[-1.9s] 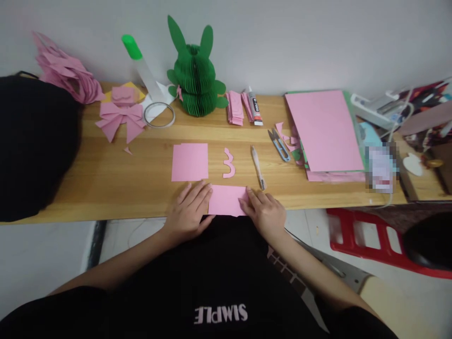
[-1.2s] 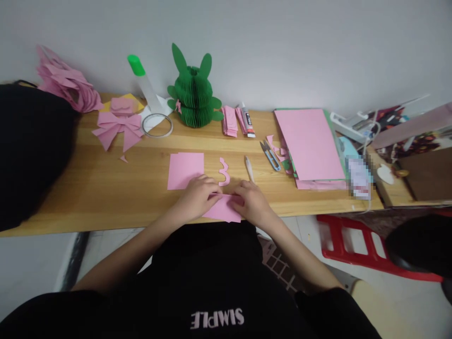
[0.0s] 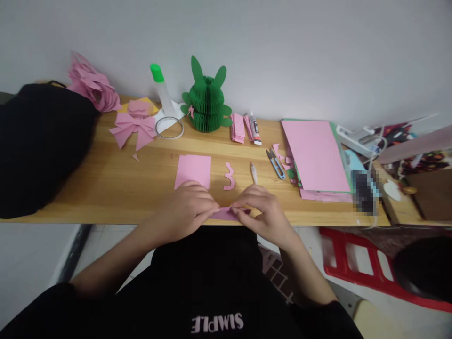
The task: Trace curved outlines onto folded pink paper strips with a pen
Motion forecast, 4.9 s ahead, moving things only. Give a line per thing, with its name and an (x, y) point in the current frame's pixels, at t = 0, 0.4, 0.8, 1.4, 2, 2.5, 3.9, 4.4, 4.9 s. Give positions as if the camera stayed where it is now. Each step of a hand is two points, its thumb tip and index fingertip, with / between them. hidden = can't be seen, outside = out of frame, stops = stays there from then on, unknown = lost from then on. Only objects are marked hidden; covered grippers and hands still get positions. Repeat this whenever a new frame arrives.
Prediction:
pink paper piece folded into a strip: (225, 214) (186, 180) (204, 178) (217, 180) (220, 182) (226, 191) (223, 198) stops
left hand: (217, 207)/(213, 220) (173, 179)/(167, 180) (194, 185)/(189, 175) (204, 185)/(202, 179) (211, 189)/(201, 167) (229, 198)/(226, 174) (202, 186)/(210, 181) (201, 188)/(211, 181) (195, 196)/(210, 188)
right hand: (235, 207)/(234, 211) (224, 206)/(226, 184) (229, 199)/(235, 179) (241, 178)/(231, 177) (234, 183)/(234, 187) (217, 194)/(230, 206) (230, 180)/(237, 192) (232, 184)/(235, 197) (228, 190)/(236, 201)

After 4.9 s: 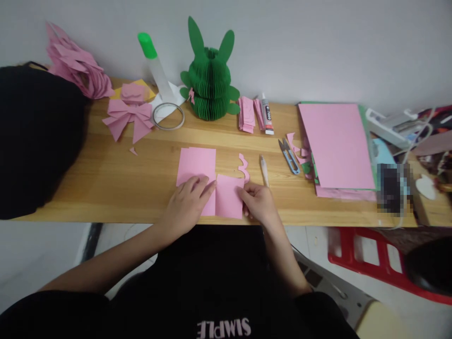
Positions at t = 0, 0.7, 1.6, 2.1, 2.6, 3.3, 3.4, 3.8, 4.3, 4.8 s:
pink paper piece folded into a strip: (230, 197) (231, 200) (251, 207) (253, 194) (235, 198) (243, 185) (247, 185) (276, 126) (246, 110) (264, 182)
small pink paper square: (204, 196) (204, 198) (204, 197) (205, 203) (205, 181) stops
left hand: (198, 194)/(214, 184) (199, 195)/(216, 184) (205, 210)/(211, 204) (192, 227)/(202, 228) (215, 187)/(223, 190) (250, 199)/(237, 191) (254, 198)/(236, 178) (253, 107)/(254, 117) (241, 119)/(241, 106) (264, 165)/(262, 178)
right hand: (234, 187)/(243, 200) (235, 199)/(241, 212) (256, 210)/(258, 219) (257, 208)/(260, 207) (251, 189)/(246, 175) (244, 182)/(241, 173) (251, 178)/(245, 175) (310, 92)/(282, 110) (266, 127)/(259, 126) (264, 148)/(267, 146)

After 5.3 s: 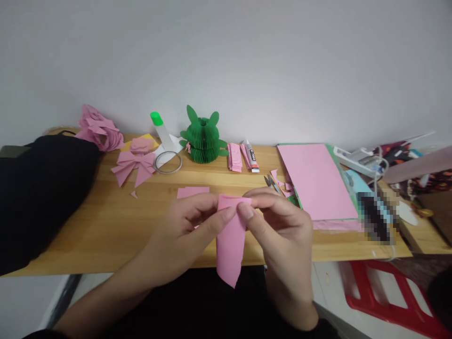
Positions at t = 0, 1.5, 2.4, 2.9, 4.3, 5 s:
pink paper piece folded into a strip: (231, 238) (225, 241) (225, 238) (226, 230) (222, 216) (233, 206)
left hand: (235, 207)/(240, 222) (221, 203)/(217, 213) (219, 196)/(217, 202) (235, 207)/(229, 205) (226, 201)/(221, 210) (239, 197)/(235, 206)
right hand: (238, 207)/(240, 209) (236, 208)/(235, 217) (235, 203)/(234, 210) (239, 203)/(238, 209) (245, 202)/(246, 210) (255, 199)/(256, 204)

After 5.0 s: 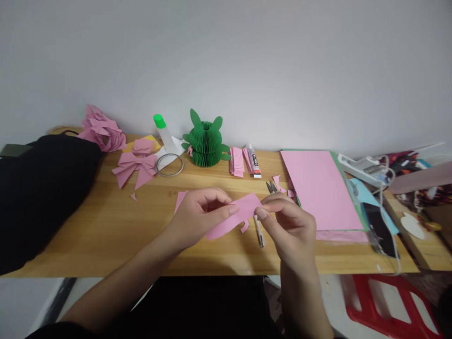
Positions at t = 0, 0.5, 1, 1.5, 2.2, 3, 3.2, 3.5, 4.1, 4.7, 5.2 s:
pink paper piece folded into a strip: (234, 216) (234, 213) (238, 213) (239, 211) (233, 216) (233, 219) (233, 221) (236, 220) (238, 225) (224, 223) (221, 235)
left hand: (240, 207)/(236, 216) (237, 203)/(235, 211) (237, 204)/(236, 212) (232, 202)/(234, 210) (226, 208)/(231, 217) (228, 208)/(232, 216) (231, 211)/(234, 220) (217, 215)/(218, 230) (232, 217)/(233, 227) (214, 208)/(211, 209) (217, 213)/(217, 206)
right hand: (257, 210)/(258, 215) (259, 207)/(257, 217) (262, 210)/(261, 215) (263, 211)/(262, 214) (235, 210)/(236, 217) (238, 207)/(242, 218) (241, 210)/(243, 221) (252, 209)/(257, 216) (246, 209)/(257, 215) (240, 212)/(247, 218) (217, 253)/(224, 224)

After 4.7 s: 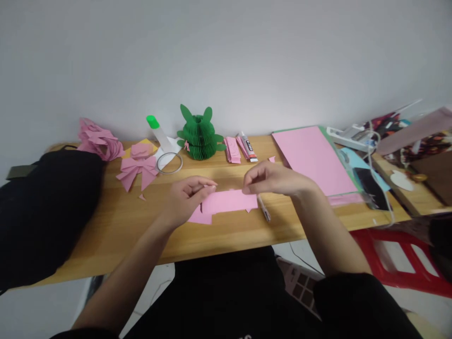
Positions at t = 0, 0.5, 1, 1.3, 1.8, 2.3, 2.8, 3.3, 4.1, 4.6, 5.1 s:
pink paper piece folded into a strip: (230, 201) (229, 213) (231, 210) (227, 208) (231, 204) stops
wavy pink paper template: (243, 198) (243, 198) (243, 198) (238, 191) (244, 192) (227, 190) (224, 192) (224, 194) (227, 198) stops
left hand: (219, 190)/(216, 192) (222, 194)/(221, 189) (218, 198)/(216, 191) (219, 202)/(218, 188) (224, 206)/(226, 198) (228, 208)/(229, 201) (227, 209)/(227, 194) (227, 208)/(226, 194) (223, 205)/(227, 195) (223, 206)/(226, 195) (225, 208)/(227, 194)
right hand: (243, 189)/(249, 193) (228, 228)/(230, 203) (233, 209)/(230, 210) (239, 197)/(239, 192) (241, 193)/(248, 197) (233, 195)/(234, 196) (231, 196)/(232, 196) (230, 196)/(229, 197) stops

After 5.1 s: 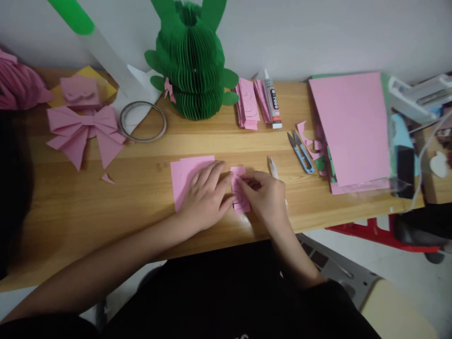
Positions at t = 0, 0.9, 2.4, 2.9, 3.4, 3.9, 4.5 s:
white pen: (275, 172) (275, 172) (275, 172) (303, 197) (270, 183) (268, 182) (266, 178)
left hand: (231, 194)/(233, 175) (230, 185)/(232, 178) (231, 203)/(237, 186) (233, 205)/(239, 189) (231, 206)/(233, 196) (231, 203)/(236, 193) (232, 202)/(235, 192)
right hand: (239, 180)/(236, 181) (240, 185)/(237, 178) (251, 192)/(252, 177) (278, 181)/(274, 177) (239, 174)/(242, 173) (238, 174)/(240, 173) (237, 174)/(235, 171)

